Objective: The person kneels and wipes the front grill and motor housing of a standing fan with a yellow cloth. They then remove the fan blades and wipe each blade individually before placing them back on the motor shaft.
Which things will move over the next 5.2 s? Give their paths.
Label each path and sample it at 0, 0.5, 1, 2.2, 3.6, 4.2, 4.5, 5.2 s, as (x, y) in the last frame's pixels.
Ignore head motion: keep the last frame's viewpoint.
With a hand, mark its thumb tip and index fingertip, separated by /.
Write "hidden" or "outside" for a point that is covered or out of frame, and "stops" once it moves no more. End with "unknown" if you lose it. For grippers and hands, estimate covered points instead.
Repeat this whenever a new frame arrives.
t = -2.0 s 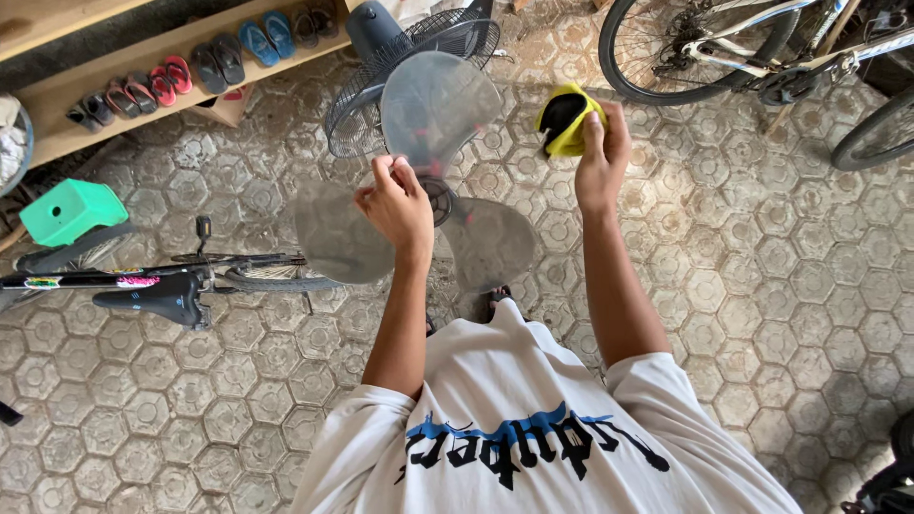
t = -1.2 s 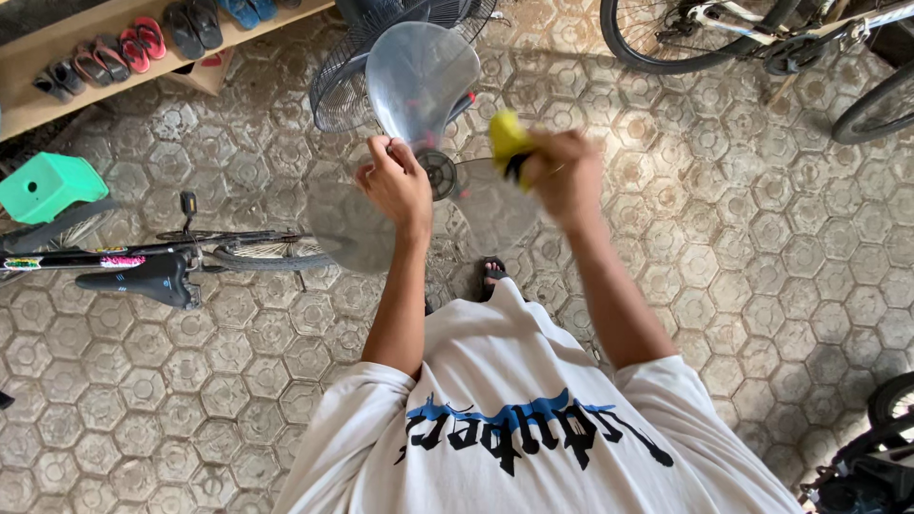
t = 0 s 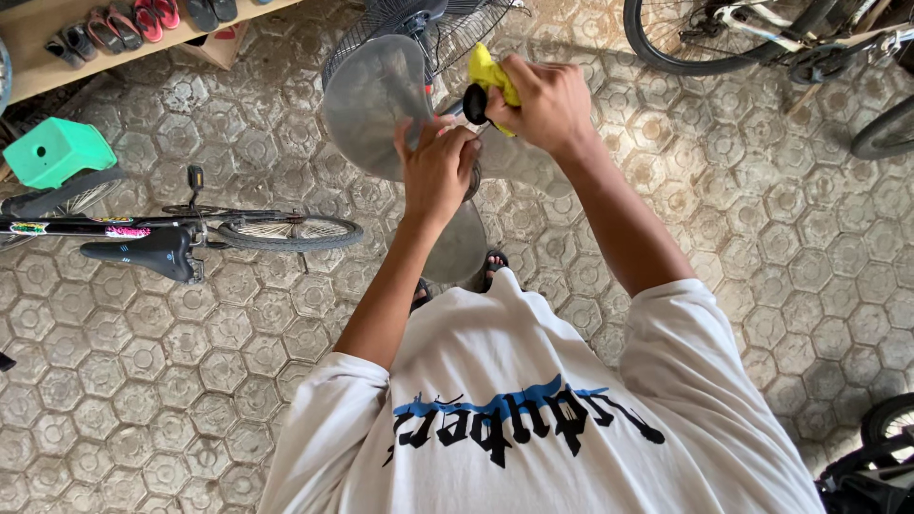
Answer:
translucent three-blade fan propeller: (454, 171) (452, 161) (442, 171) (474, 189) (548, 181) (523, 180) (511, 183) (506, 198)
yellow and black cloth: (488, 90) (545, 79) (533, 114) (573, 71) (572, 153) (533, 142) (542, 108) (560, 91)
left hand: (477, 145)/(472, 144) (454, 115)/(457, 125) (443, 130)/(440, 132) (469, 147)/(469, 151) (547, 141)/(545, 146) (520, 142)/(520, 145) (501, 141)/(501, 142) (497, 155)/(497, 160)
right hand: (498, 87)/(508, 83) (548, 91)/(547, 92) (498, 126)/(502, 119) (579, 41)/(589, 34) (573, 156)/(575, 132) (541, 117)/(544, 101) (543, 106)/(550, 77) (541, 114)/(540, 108)

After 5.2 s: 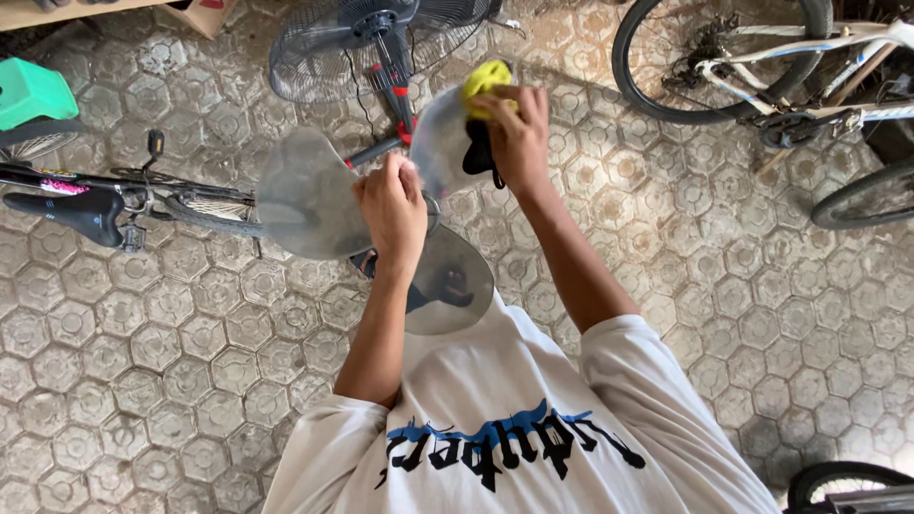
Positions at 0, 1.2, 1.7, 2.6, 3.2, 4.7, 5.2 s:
translucent three-blade fan propeller: (416, 211) (420, 194) (404, 176) (447, 182) (464, 198) (464, 221) (434, 219)
yellow and black cloth: (486, 111) (465, 154) (480, 196) (497, 157) (597, 105) (435, 121) (503, 133)
left hand: (410, 166)/(409, 171) (410, 150)/(410, 154) (380, 131)/(379, 133) (474, 189)/(471, 168) (467, 174)/(456, 168) (454, 181)/(457, 179) (422, 178)/(423, 183)
right hand: (466, 132)/(463, 125) (475, 159)/(469, 146) (496, 184)/(495, 174) (502, 173)/(498, 148) (555, 111)/(609, 83) (454, 121)/(459, 100) (492, 155)/(489, 130)

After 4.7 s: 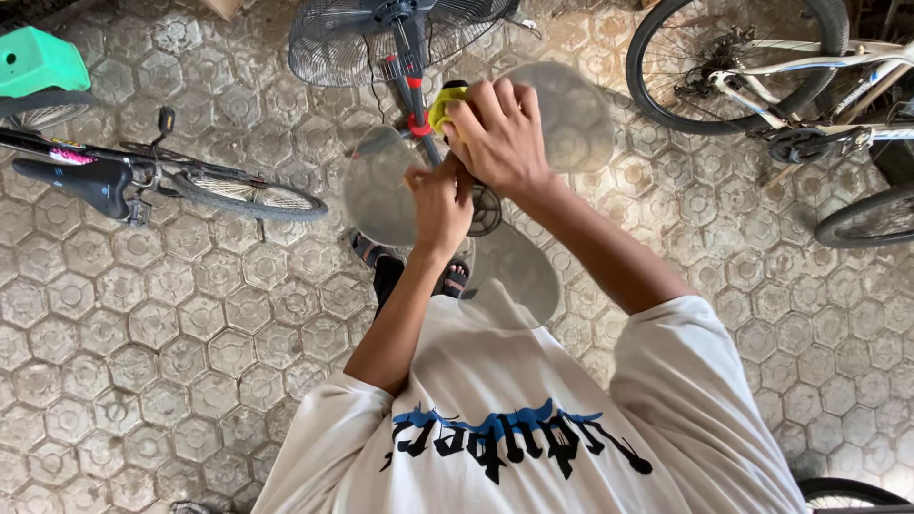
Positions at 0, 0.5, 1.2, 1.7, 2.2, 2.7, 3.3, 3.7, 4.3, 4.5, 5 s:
translucent three-blade fan propeller: (476, 208) (445, 206) (439, 209) (411, 165) (397, 120) (396, 119) (388, 88) (406, 85) (403, 90) (401, 100) (448, 133)
yellow and black cloth: (450, 109) (517, 124) (529, 90) (511, 155) (442, 219) (406, 188) (413, 146) (445, 156) (534, 142) (570, 134) (510, 214)
left hand: (467, 168)/(470, 167) (435, 165)/(436, 169) (425, 171)/(425, 179) (398, 156)/(406, 151) (385, 171)/(395, 166) (393, 191)/(398, 183) (385, 176)/(391, 163) (410, 170)/(417, 161) (413, 170)/(411, 158) (414, 177)/(421, 166) (428, 197)/(429, 178)
right hand: (469, 109)/(475, 88) (505, 145)/(503, 121) (532, 66)/(542, 50) (485, 163)/(497, 131) (459, 233)/(447, 230) (395, 198)/(395, 164) (409, 178)/(416, 141) (446, 182)/(448, 148) (552, 139)/(550, 119) (594, 132)/(579, 125) (492, 205)/(504, 197)

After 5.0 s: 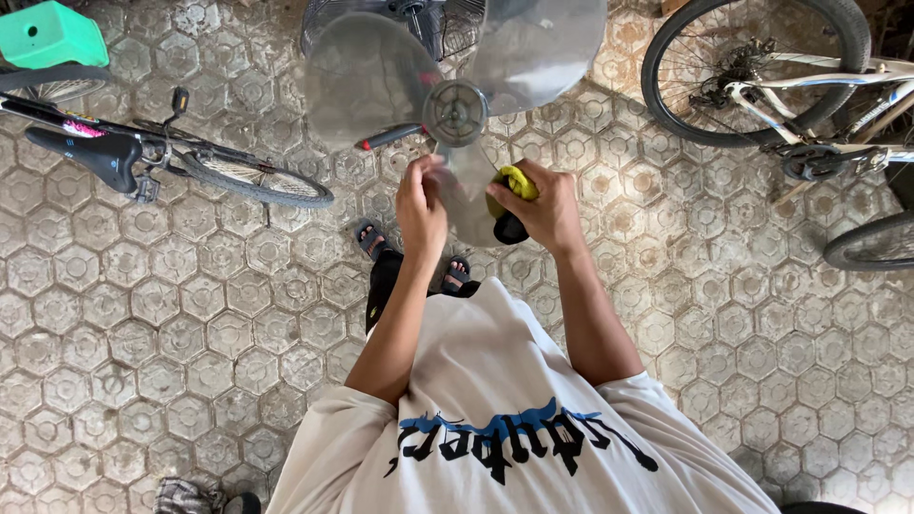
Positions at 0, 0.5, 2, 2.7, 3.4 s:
translucent three-blade fan propeller: (456, 111) (448, 135) (382, 207) (411, 206) (451, 199)
yellow and black cloth: (511, 200) (503, 224) (412, 187) (483, 132) (542, 59)
left hand: (431, 176)/(433, 157) (469, 179)/(427, 101) (381, 192)/(384, 182) (412, 154)/(407, 154) (457, 149)/(452, 149)
right hand: (493, 189)/(507, 182) (483, 216)/(494, 207) (390, 189)/(397, 184) (451, 162)/(468, 133) (566, 50)/(578, 11)

